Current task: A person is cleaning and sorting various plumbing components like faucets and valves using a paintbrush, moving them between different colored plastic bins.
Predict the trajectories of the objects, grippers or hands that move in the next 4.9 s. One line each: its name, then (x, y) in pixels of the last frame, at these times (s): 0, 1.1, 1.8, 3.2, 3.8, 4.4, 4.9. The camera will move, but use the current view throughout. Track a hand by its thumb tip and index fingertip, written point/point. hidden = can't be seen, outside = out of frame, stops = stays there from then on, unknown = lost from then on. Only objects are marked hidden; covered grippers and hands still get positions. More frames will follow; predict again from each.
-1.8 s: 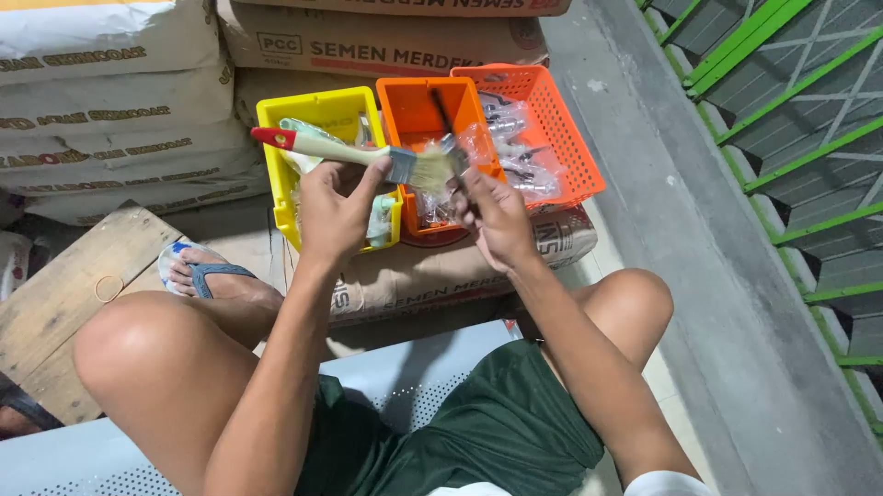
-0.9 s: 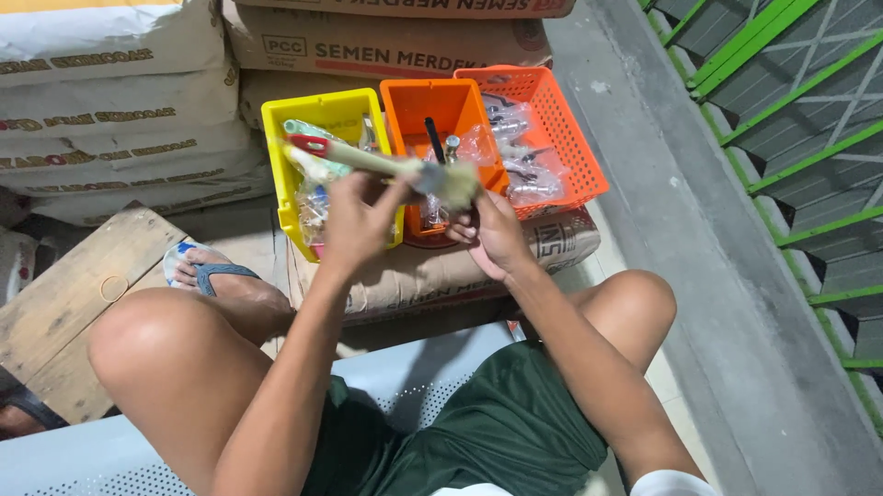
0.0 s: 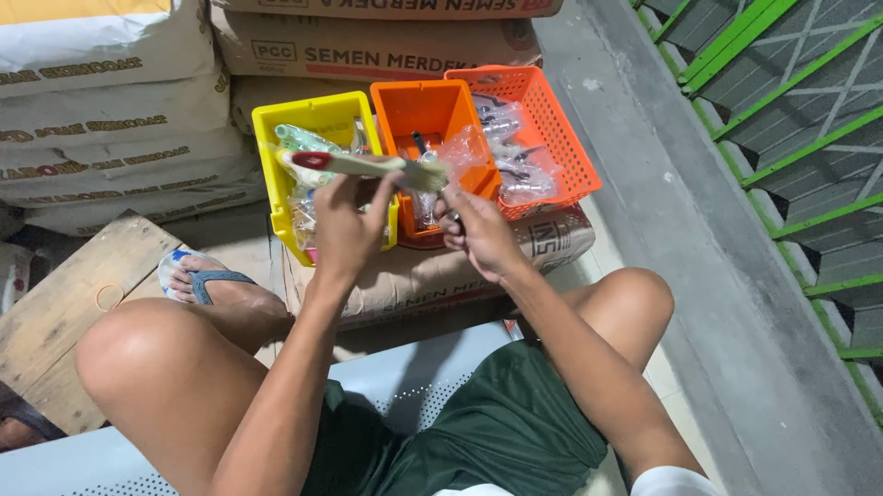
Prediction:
paintbrush with red-tipped cream handle: (370, 168) (364, 166) (345, 158) (384, 182) (367, 178) (390, 188) (384, 186)
metal faucet with black lever: (443, 187) (439, 192) (446, 175) (452, 182) (436, 182) (453, 170) (453, 183)
left hand: (401, 174)/(395, 167) (399, 176)/(395, 162) (380, 164)/(375, 147) (414, 184)/(407, 169) (397, 179)/(391, 170) (424, 201)/(416, 183) (410, 191)/(403, 180)
right hand: (450, 187)/(436, 210) (445, 194)/(433, 216) (441, 192)/(443, 191) (463, 177)/(444, 199) (446, 190)/(433, 212) (465, 188)/(452, 200) (462, 185)/(450, 208)

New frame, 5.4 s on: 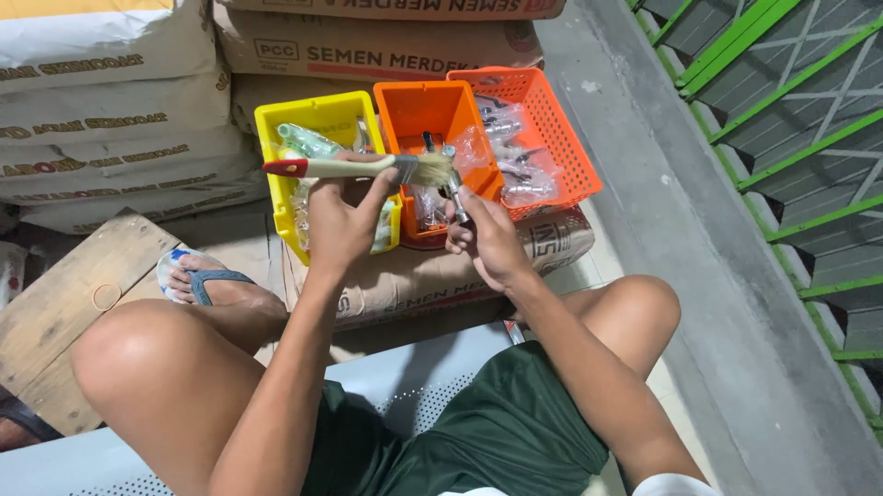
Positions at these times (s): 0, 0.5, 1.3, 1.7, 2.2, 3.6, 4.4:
paintbrush with red-tipped cream handle: (359, 168) (381, 194) (360, 170) (372, 181) (395, 194) (376, 181) (381, 181)
metal faucet with black lever: (454, 187) (451, 183) (448, 195) (448, 194) (455, 182) (434, 185) (449, 183)
left hand: (395, 175)/(387, 160) (412, 194)/(402, 186) (400, 176)/(391, 165) (403, 192)/(395, 175) (416, 207)/(414, 193) (394, 193)/(398, 180) (403, 184)/(400, 168)
right hand: (463, 188)/(447, 214) (460, 185)/(443, 210) (459, 190)/(440, 214) (459, 191)/(441, 210) (464, 191)/(453, 213) (447, 190)/(446, 180) (470, 178)/(457, 180)

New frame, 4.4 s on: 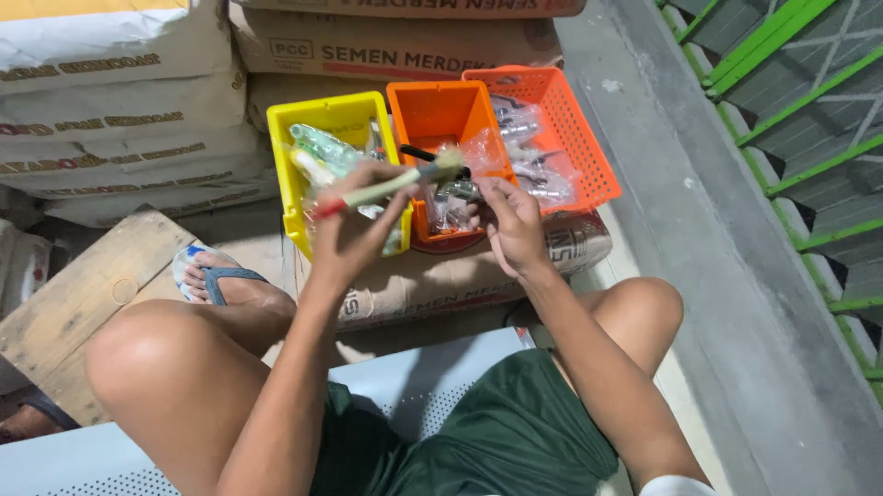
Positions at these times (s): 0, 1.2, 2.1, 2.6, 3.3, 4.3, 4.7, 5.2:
paintbrush with red-tipped cream handle: (390, 186) (386, 187) (355, 229) (374, 178) (342, 166) (391, 172) (395, 181) (443, 129)
metal faucet with black lever: (461, 187) (459, 189) (416, 234) (457, 204) (468, 200) (446, 234) (454, 223) (486, 199)
left hand: (412, 189)/(410, 173) (413, 184)/(409, 180) (384, 231)/(379, 221) (412, 180)/(406, 170) (387, 165)/(384, 159) (421, 180)/(416, 178) (428, 203)/(406, 204) (483, 445)/(469, 428)
right hand: (483, 182)/(470, 184) (472, 194)/(471, 197) (430, 230)/(436, 239) (470, 204)/(471, 203) (488, 199)/(483, 199) (472, 216)/(450, 202) (460, 208)/(444, 198) (499, 176)/(486, 184)

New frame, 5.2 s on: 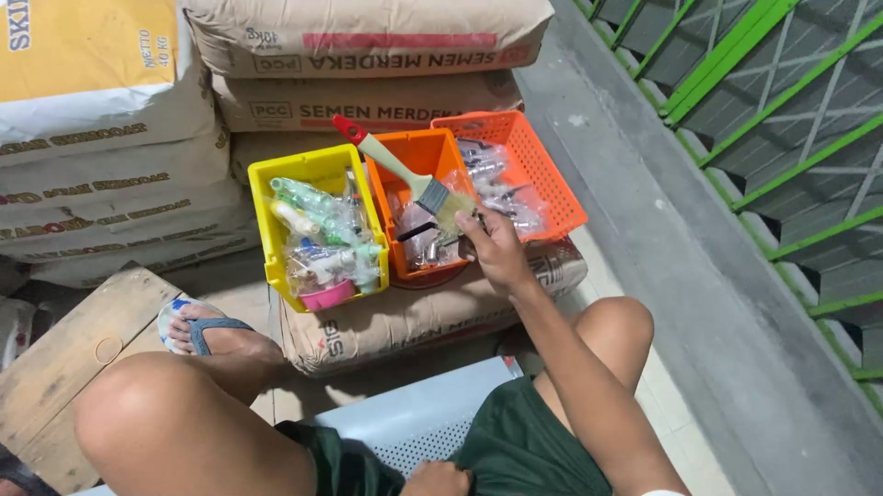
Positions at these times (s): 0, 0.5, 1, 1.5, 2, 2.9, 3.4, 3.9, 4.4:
paintbrush with red-tipped cream handle: (403, 171) (401, 165) (353, 220) (322, 229) (345, 229) (363, 234) (349, 224) (328, 221) (315, 196)
metal faucet with black lever: (448, 231) (446, 228) (417, 252) (427, 222) (436, 230) (439, 231) (436, 231) (442, 219) (439, 215)
left hand: (469, 478)/(455, 462) (445, 417)/(445, 401) (383, 204)/(381, 215) (357, 223)/(359, 215) (371, 224)/(373, 219) (389, 230)/(391, 228) (374, 221)/(376, 217) (368, 218)/(370, 214) (333, 185)/(349, 202)
right hand: (459, 210)/(448, 217) (457, 210)/(445, 213) (427, 235)/(424, 238) (444, 224)/(432, 200) (454, 228)/(443, 209) (459, 224)/(445, 208) (455, 225)/(444, 207) (462, 213)/(451, 184) (456, 224)/(457, 200)

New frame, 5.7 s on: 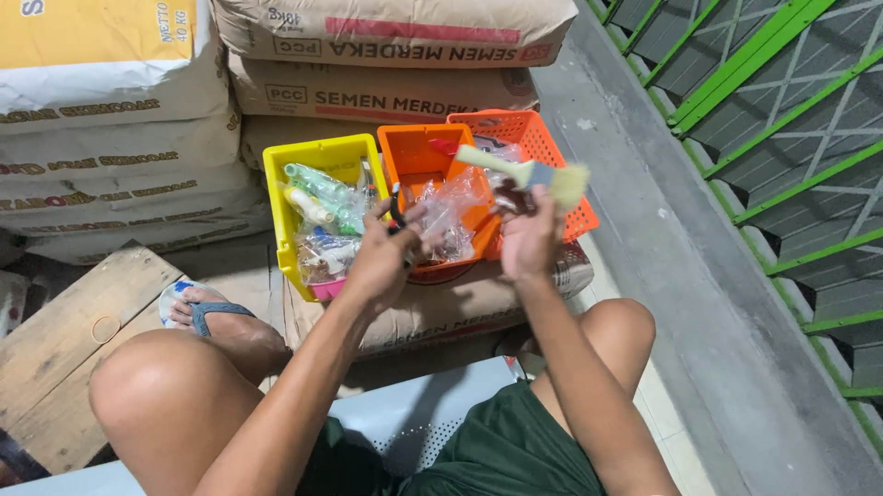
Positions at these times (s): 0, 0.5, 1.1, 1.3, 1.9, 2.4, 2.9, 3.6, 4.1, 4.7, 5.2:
paintbrush with red-tipped cream handle: (509, 167) (516, 186) (473, 211) (480, 215) (485, 225) (471, 239) (467, 244) (480, 240) (471, 252) (429, 251) (394, 254)
metal faucet with black lever: (403, 231) (387, 223) (410, 232) (406, 239) (400, 234) (402, 239) (405, 231) (394, 232) (397, 237) (384, 215) (357, 214)
left hand: (421, 232)/(394, 201) (352, 194)/(389, 190) (372, 186)/(426, 190) (403, 192)/(430, 197) (388, 202)/(410, 196) (386, 209)/(408, 202) (387, 195)/(423, 199) (372, 207)/(407, 230) (389, 203)/(415, 226) (362, 186)/(410, 189) (334, 198)/(386, 205)
right hand: (542, 179)/(522, 185) (524, 164)/(544, 140) (472, 210)/(462, 241) (461, 216)/(464, 237) (463, 218)/(455, 202) (444, 245)/(437, 229) (438, 249)/(428, 234) (461, 232)/(451, 221) (455, 245)/(438, 230) (419, 250)/(408, 222) (622, 250)/(628, 245)

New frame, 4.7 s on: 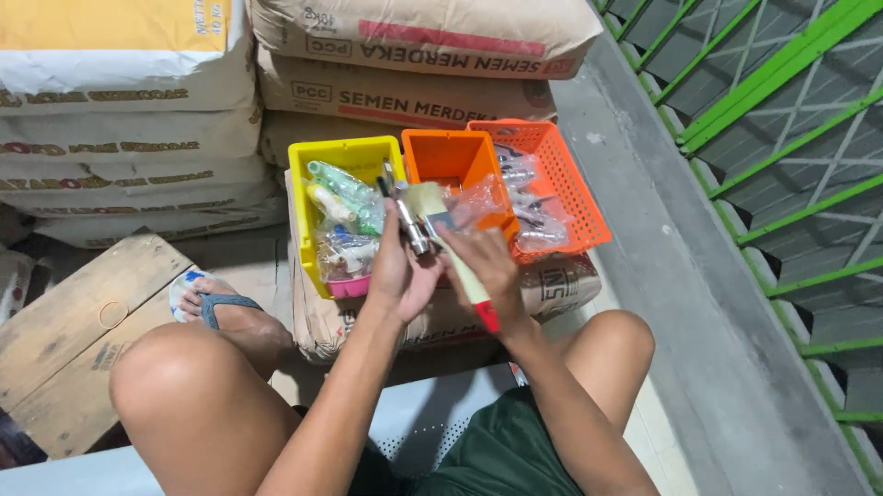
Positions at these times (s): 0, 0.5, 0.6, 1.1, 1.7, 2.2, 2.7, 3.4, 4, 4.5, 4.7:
paintbrush with red-tipped cream handle: (454, 258) (415, 259) (410, 262) (400, 264) (430, 260) (457, 256) (555, 188) (520, 175) (481, 192) (492, 195) (505, 196)
metal faucet with black lever: (408, 220) (381, 218) (374, 220) (365, 223) (401, 214) (428, 206) (418, 191) (419, 182) (391, 196) (387, 186) (397, 182)
left hand: (390, 191)/(434, 196) (360, 201)/(410, 211) (352, 205)/(403, 214) (347, 198)/(388, 194) (381, 195)/(424, 203) (407, 188)/(446, 197) (403, 162)/(421, 182) (429, 173)/(443, 179) (395, 190)/(405, 192) (397, 173)/(402, 190) (411, 185)/(410, 193)
right hand: (444, 257)/(435, 229) (631, 268)/(637, 263) (607, 286)/(607, 292) (538, 346)/(540, 342) (604, 304)/(595, 300) (433, 305)/(438, 248) (552, 196)/(521, 164) (496, 182)/(476, 162) (461, 192)/(442, 166) (470, 199)/(455, 175) (485, 197)/(468, 175)

